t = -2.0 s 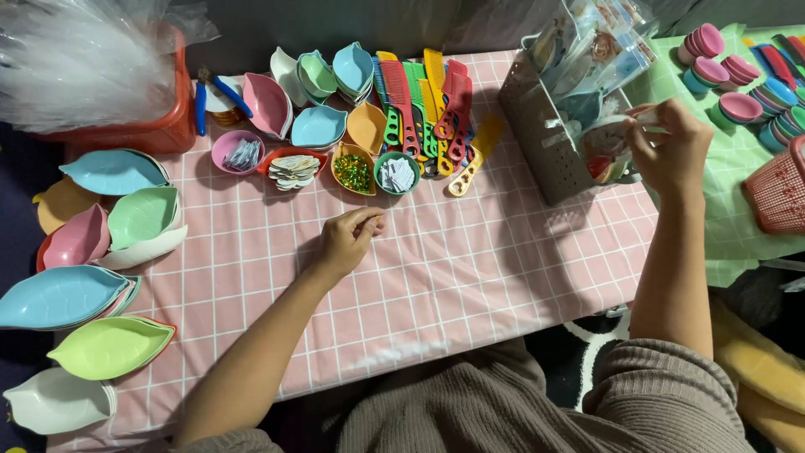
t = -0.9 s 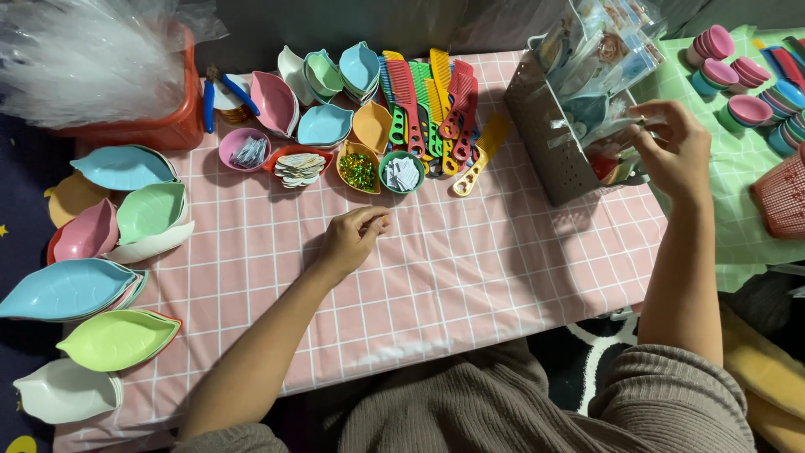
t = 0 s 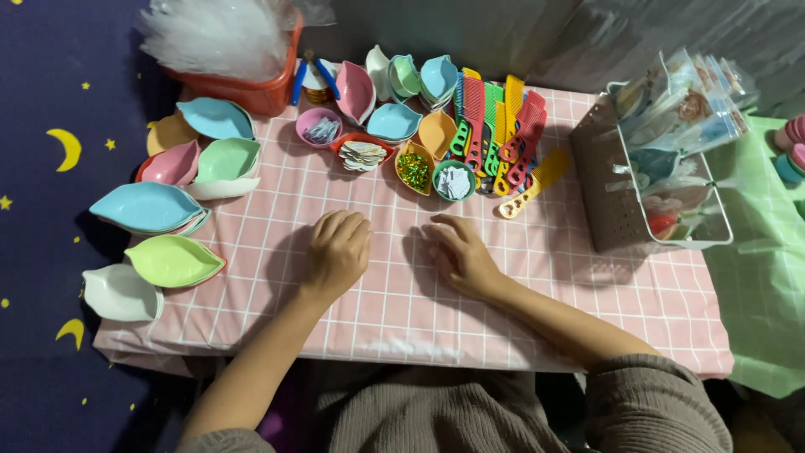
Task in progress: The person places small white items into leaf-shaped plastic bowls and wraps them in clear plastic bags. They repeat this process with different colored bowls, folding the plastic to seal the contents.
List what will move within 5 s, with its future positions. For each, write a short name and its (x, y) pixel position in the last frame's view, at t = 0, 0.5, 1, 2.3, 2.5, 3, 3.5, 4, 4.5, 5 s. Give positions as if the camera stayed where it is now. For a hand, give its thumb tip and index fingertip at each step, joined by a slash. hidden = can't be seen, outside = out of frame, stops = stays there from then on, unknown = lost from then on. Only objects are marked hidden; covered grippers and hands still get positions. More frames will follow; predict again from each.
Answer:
clear plastic bag: hidden hidden hidden (348, 157) (361, 241) (380, 237) (380, 250) (361, 248) stops
white leaf-shaped bowl: (223, 189) (223, 189) (223, 189) (223, 189) (223, 189) (223, 189) (223, 189) (223, 189) (241, 183) (302, 182)
left hand: (367, 229)/(368, 224) (285, 231)/(285, 223) (232, 83)/(209, 54) (302, 97)/(298, 88) (367, 181)/(358, 177) (380, 203)/(376, 198) (365, 203)/(352, 214) (345, 185)/(347, 178) (234, 195)/(223, 180) (299, 200)/(298, 189)
right hand: (432, 248)/(425, 228) (362, 233)/(354, 221) (365, 228)/(353, 216) (372, 218)/(371, 225) (399, 189)/(374, 194) (379, 203)/(382, 197) (389, 191)/(388, 201) (375, 216)/(381, 220) stops

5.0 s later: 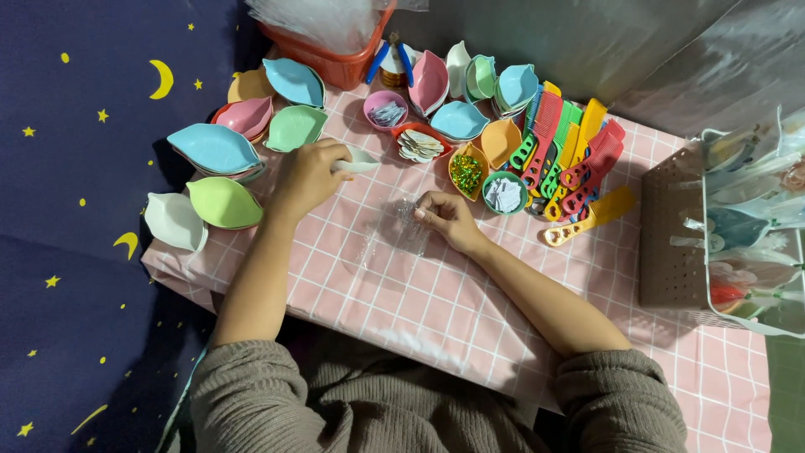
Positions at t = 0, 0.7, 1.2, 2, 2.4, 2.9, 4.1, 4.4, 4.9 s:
clear plastic bag: (391, 235) (389, 236) (390, 244) (402, 250) (401, 239) (406, 235) (407, 222) (402, 224) (404, 218)
white leaf-shaped bowl: (352, 160) (365, 170) (380, 157) (406, 183) (420, 181) (412, 188) (412, 203) stops
left hand: (345, 177)/(347, 166) (366, 178)/(340, 167) (368, 157)/(364, 130) (402, 187)/(403, 149) (404, 199)/(407, 153) (406, 206)/(409, 179) (400, 200)/(411, 173) (399, 196)/(411, 168) (399, 200)/(414, 190)
right hand: (410, 212)/(415, 217) (418, 201)/(420, 218) (406, 225)/(422, 240) (419, 208)/(429, 192) (418, 208)/(439, 147) (423, 197)/(433, 162) (433, 190)/(427, 165) (430, 191)/(432, 161) (435, 188)/(435, 175)

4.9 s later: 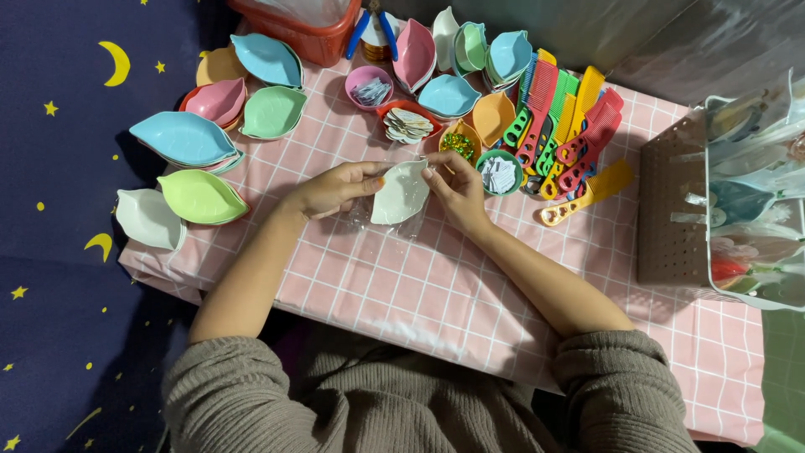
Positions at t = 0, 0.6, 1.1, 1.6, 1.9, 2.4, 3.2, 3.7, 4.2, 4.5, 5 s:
clear plastic bag: (394, 201) (404, 198) (405, 183) (365, 147) (359, 139) (360, 138) (369, 151) (377, 159) stops
white leaf-shaped bowl: (400, 193) (409, 196) (410, 181) (365, 140) (360, 131) (360, 131) (369, 151) (377, 159) stops
heart-shaped paper tag: hidden hidden hidden hidden hidden (392, 113) (419, 90) (387, 96) (378, 112) (373, 116) (369, 133)
left hand: (387, 183)/(403, 171) (393, 185)/(412, 165) (390, 181)/(406, 170) (348, 132)/(362, 129) (336, 125)/(342, 128) (338, 122)/(345, 129) (351, 142)/(370, 143) (360, 148)/(377, 146) (360, 141)/(374, 137) stops
right hand: (425, 168)/(425, 154) (499, 117)/(491, 116) (506, 141)/(500, 138) (479, 155)/(480, 147) (413, 135)/(411, 126) (394, 124)/(395, 122) (429, 93)/(421, 72) (399, 86)/(408, 76) (388, 106)/(384, 96) (387, 111)/(373, 104) (373, 128)/(377, 120)

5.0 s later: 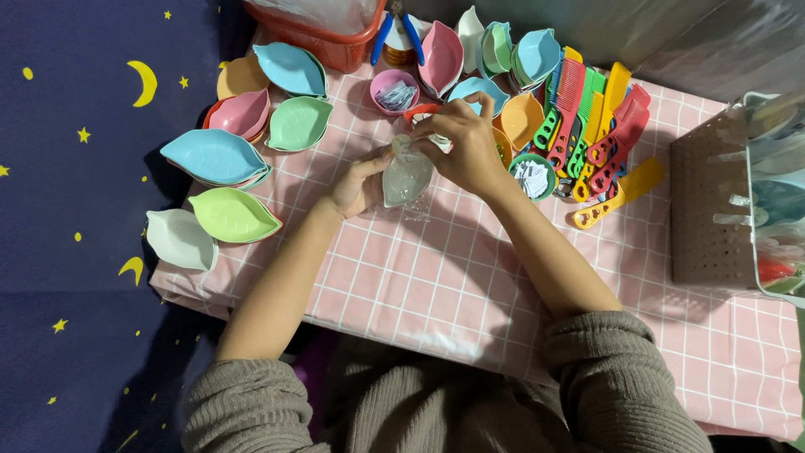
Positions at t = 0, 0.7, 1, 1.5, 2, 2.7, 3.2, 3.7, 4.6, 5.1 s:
clear plastic bag: (406, 175) (406, 173) (404, 171) (402, 168) (403, 165) (409, 157) (410, 152) (401, 147) (427, 156) (419, 171)
white leaf-shaped bowl: (406, 176) (406, 176) (404, 173) (402, 172) (404, 166) (410, 164) (410, 165) (401, 160) (426, 171) (419, 184)
heart-shaped paper tag: (407, 148) (406, 159) (404, 159) (402, 172) (404, 172) (411, 170) (412, 174) (402, 168) (425, 178) (419, 192)
left hand: (394, 152)/(404, 145) (394, 148)/(405, 144) (389, 151)/(402, 141) (390, 151)/(408, 140) (388, 146)/(406, 125) (386, 144)/(398, 129) (380, 137)/(390, 113) (370, 131)/(373, 100) (431, 125)/(430, 121) (429, 139)/(428, 137)
right hand: (411, 143)/(417, 136) (407, 145)/(416, 142) (413, 135)/(413, 130) (404, 153)/(409, 135) (411, 133)/(428, 105) (408, 130)/(404, 124) (435, 111)/(436, 107) (411, 129)/(411, 129) (439, 125)/(434, 124) (449, 112)/(446, 108)

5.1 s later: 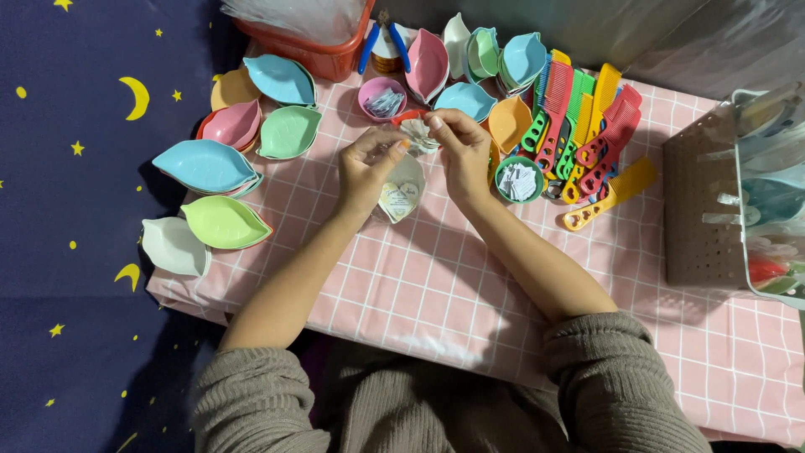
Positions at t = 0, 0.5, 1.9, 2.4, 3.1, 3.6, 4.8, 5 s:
right hand: (428, 116)/(426, 112) (414, 140)/(401, 139) (405, 156)/(409, 165) (401, 154)/(403, 165) (407, 151)/(412, 160) (409, 150)/(407, 152) (394, 168)/(409, 166) (391, 164)/(407, 165)

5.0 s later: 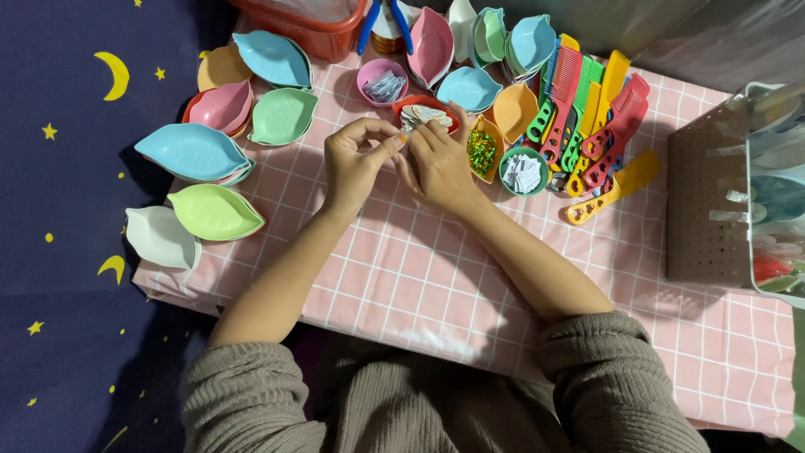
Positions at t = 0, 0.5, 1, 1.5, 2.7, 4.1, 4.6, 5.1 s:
clear plastic bag: (405, 164) (411, 178) (412, 196) (420, 202) (409, 185) (414, 174) (416, 166) (420, 169)
white leaf-shaped bowl: hidden (412, 182) (412, 206) (420, 212) (411, 191) (416, 179) (419, 171) (424, 176)
heart-shaped paper tag: hidden hidden (412, 218) (421, 219) (414, 199) (419, 188) (424, 178) (428, 183)
gold twist tie: hidden hidden hidden hidden hidden (473, 120) (418, 129) (415, 118)
left hand: (410, 137)/(402, 132) (409, 144)/(419, 123) (408, 176)/(384, 170) (419, 180)/(414, 176) (402, 156)/(404, 162) (404, 153)/(408, 145) (403, 145)/(403, 138) (410, 148)/(411, 142)
right hand: (394, 154)/(410, 154) (413, 135)/(388, 128) (401, 169)/(388, 167) (407, 143)/(405, 150) (485, 152)/(479, 148) (478, 118)/(470, 118) (413, 128)/(421, 122) (423, 126)/(432, 126)

